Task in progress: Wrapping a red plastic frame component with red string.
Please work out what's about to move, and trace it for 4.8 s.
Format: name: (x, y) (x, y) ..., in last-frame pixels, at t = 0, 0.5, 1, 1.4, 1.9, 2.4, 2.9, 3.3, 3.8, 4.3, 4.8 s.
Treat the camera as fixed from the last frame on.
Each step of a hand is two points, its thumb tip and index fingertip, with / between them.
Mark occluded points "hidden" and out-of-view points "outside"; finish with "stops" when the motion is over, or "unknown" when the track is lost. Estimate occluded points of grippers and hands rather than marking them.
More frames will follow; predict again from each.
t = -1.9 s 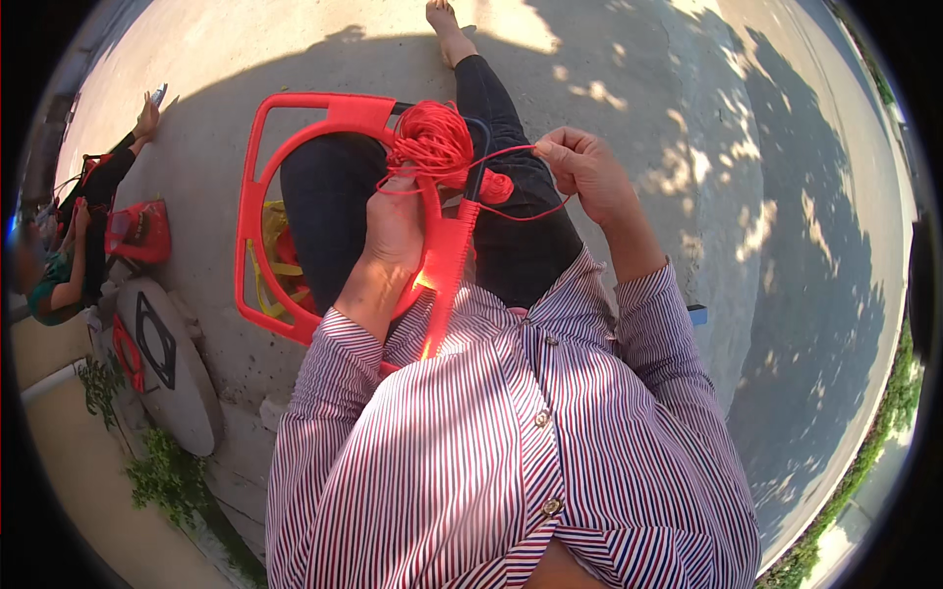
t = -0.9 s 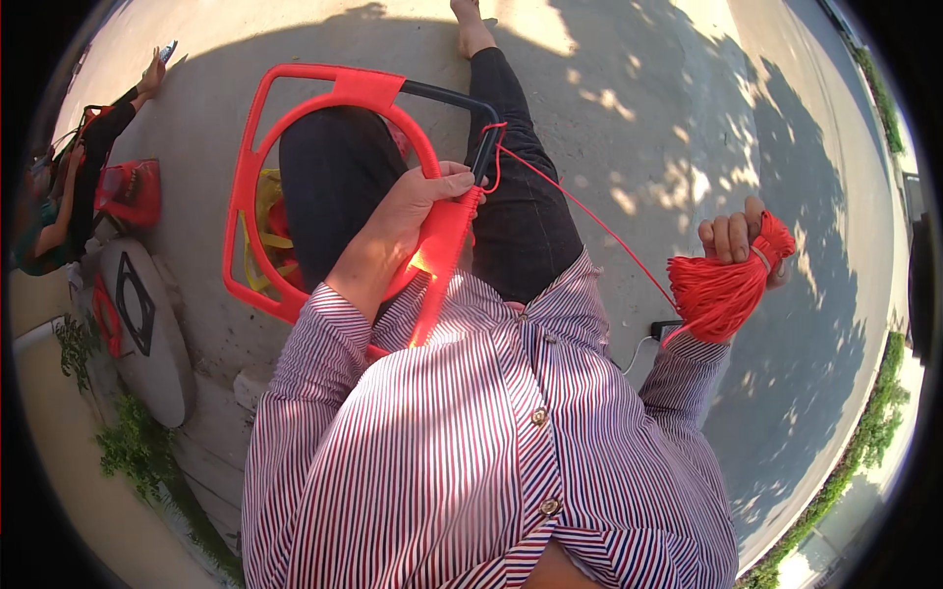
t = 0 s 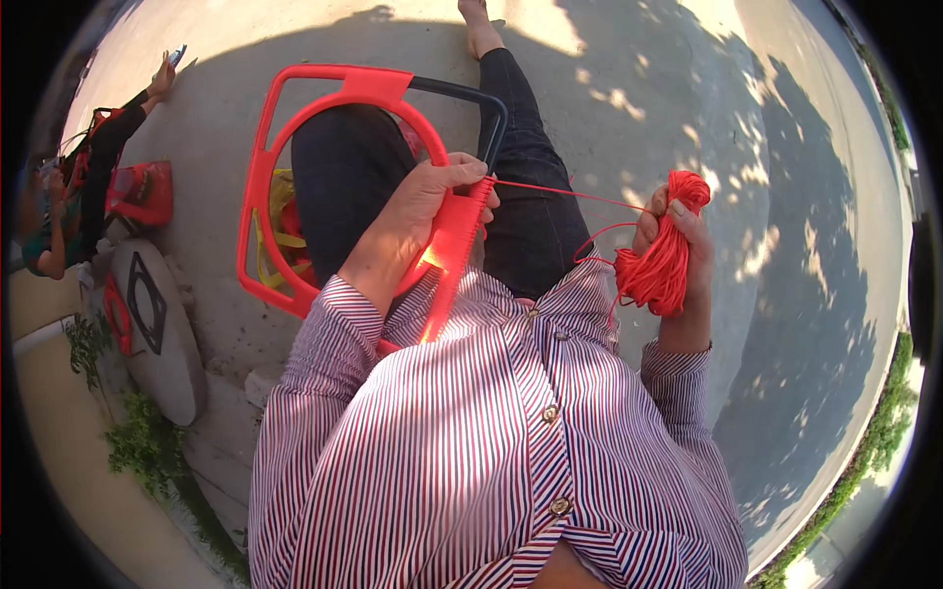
bundle of red string: (663, 250) (541, 245) (496, 134) (537, 119) (712, 231) (529, 213) (521, 218) (579, 265) (568, 154) (494, 137) (452, 116)
left hand: (480, 164)/(485, 174) (482, 174)/(483, 186) (500, 181)/(501, 188) (494, 175)/(494, 183) (451, 154)/(459, 168) (471, 163)/(468, 173) (466, 160)/(463, 167) (456, 152)/(462, 157) (427, 154)/(447, 148) (435, 158)/(432, 115) (407, 126)/(476, 130)
right hand: (679, 205)/(662, 208) (522, 230)/(510, 153) (497, 171)/(489, 92) (553, 116)/(583, 101) (760, 219)/(742, 203) (505, 197)/(487, 162) (498, 202)/(485, 192) (570, 263)/(573, 252) (596, 99)/(564, 82) (463, 130)/(449, 107) (504, 172)/(516, 131)

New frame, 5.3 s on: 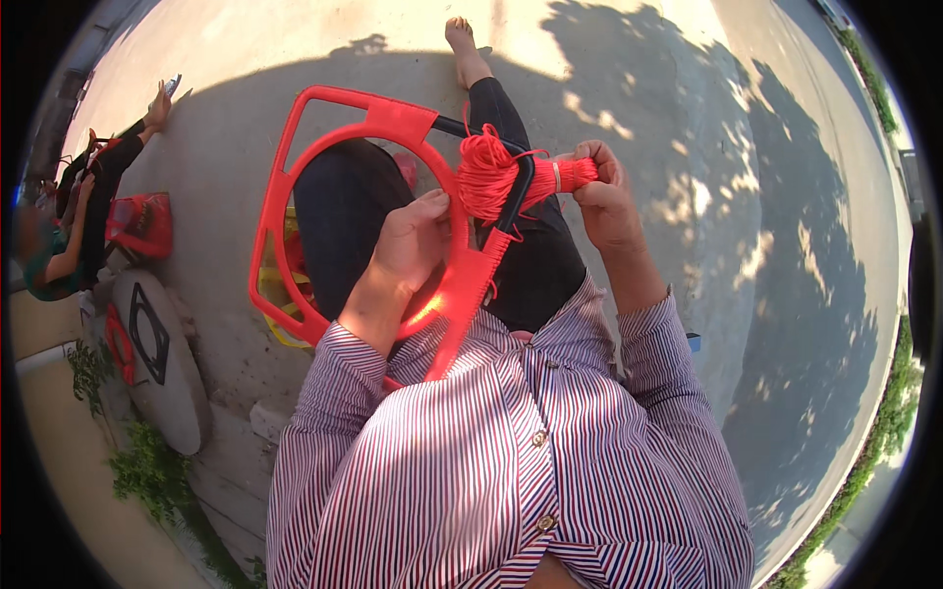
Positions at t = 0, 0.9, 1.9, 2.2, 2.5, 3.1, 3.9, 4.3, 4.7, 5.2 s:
red and black frame with round opening: (379, 233) (368, 243) (358, 246) (354, 244) (361, 246) (372, 238) (371, 235) (357, 242) (362, 239) (352, 248)
bundle of red string: (511, 177) (561, 262) (643, 278) (778, 279) (549, 295) (492, 188) (623, 175) (694, 264) (537, 271) (639, 273)
left hand: (436, 194)/(466, 194) (473, 209)/(480, 222) (463, 199)/(468, 207) (453, 195)/(455, 204) (462, 203)/(462, 213) (487, 221)/(484, 228) (486, 212)/(482, 225) (463, 205)/(461, 215) (470, 211)/(465, 218) (444, 198)/(445, 209)
right hand: (578, 196)/(574, 161) (546, 256)/(537, 229) (648, 244)/(634, 239) (802, 258)/(792, 249) (536, 300)/(515, 249) (482, 200)/(474, 135) (692, 182)/(671, 175) (716, 222)/(703, 219) (518, 246)/(502, 219) (664, 224)/(647, 222)

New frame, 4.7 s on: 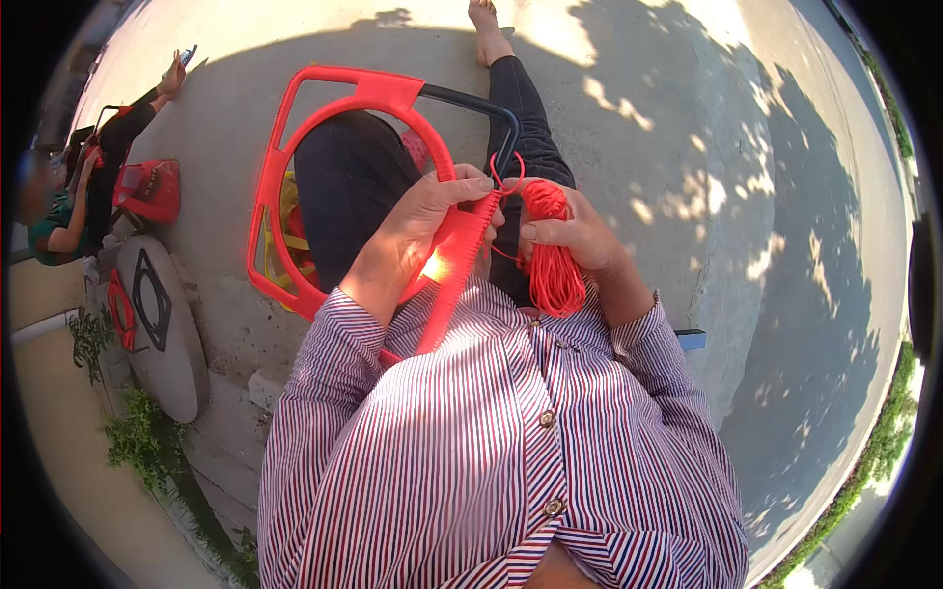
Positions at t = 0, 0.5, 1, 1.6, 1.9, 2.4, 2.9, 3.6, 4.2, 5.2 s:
red and black frame with round opening: (376, 203) (365, 212) (354, 216) (367, 211) (366, 209) (368, 210) (366, 208) (371, 207) (365, 205) (389, 198)
bundle of red string: (551, 247) (654, 259) (662, 318) (526, 161) (484, 168) (461, 153) (742, 256) (562, 277) (799, 279) (517, 134)
left hand: (487, 181)/(482, 189) (462, 166)/(462, 179) (447, 154)/(451, 164) (428, 166)/(422, 133) (425, 157)/(438, 124) (395, 140)/(451, 132) (471, 164)/(486, 169) (483, 165)/(495, 179) (478, 164)/(484, 177) (509, 183)/(512, 190)
right hand: (534, 220)/(520, 193) (683, 211)/(665, 208) (667, 279)/(664, 286) (508, 109)/(502, 105) (474, 105)/(483, 120) (509, 188)/(519, 157) (786, 249)/(766, 210) (536, 269)/(538, 251) (821, 275)/(814, 257) (494, 154)/(504, 113)

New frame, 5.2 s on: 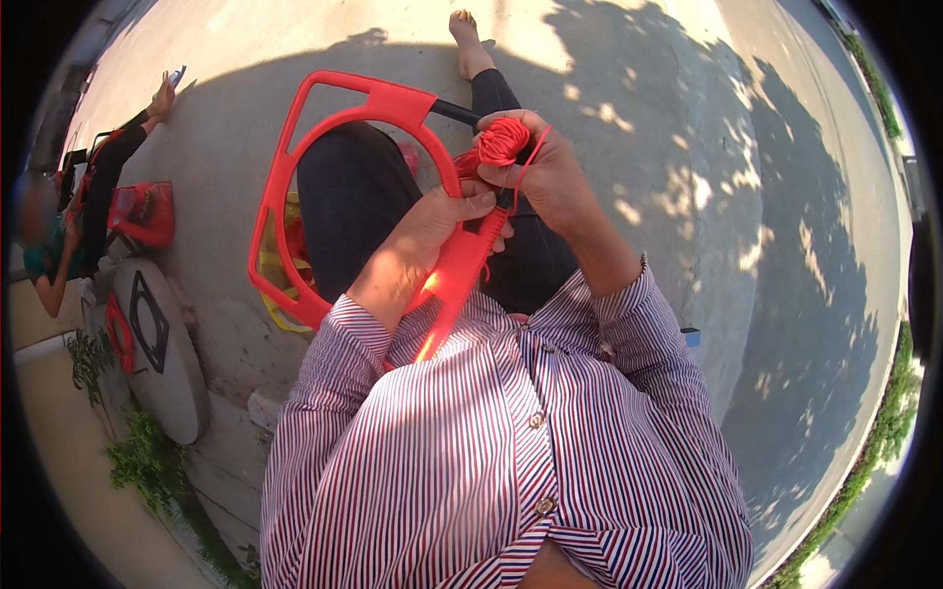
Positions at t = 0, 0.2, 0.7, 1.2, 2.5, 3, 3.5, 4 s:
red and black frame with round opening: (377, 215) (377, 217) (357, 226) (368, 222) (361, 224) (370, 220) stops
bundle of red string: (497, 146) (521, 144) (713, 294) (547, 217) (432, 148) (441, 147) (424, 100) (424, 140)
left hand: (493, 195)/(496, 201) (493, 192)/(492, 204) (457, 174)/(463, 191) (467, 184)/(465, 195) (428, 160)/(452, 168) (441, 171)/(463, 167) (421, 168)/(451, 146) (458, 167)/(461, 153)
right hand: (476, 167)/(484, 127) (551, 137)/(576, 111) (754, 279)/(736, 261) (541, 202)/(540, 179) (497, 165)/(474, 136) (525, 138)/(515, 147) (480, 143)/(485, 120) (491, 195)/(483, 157)

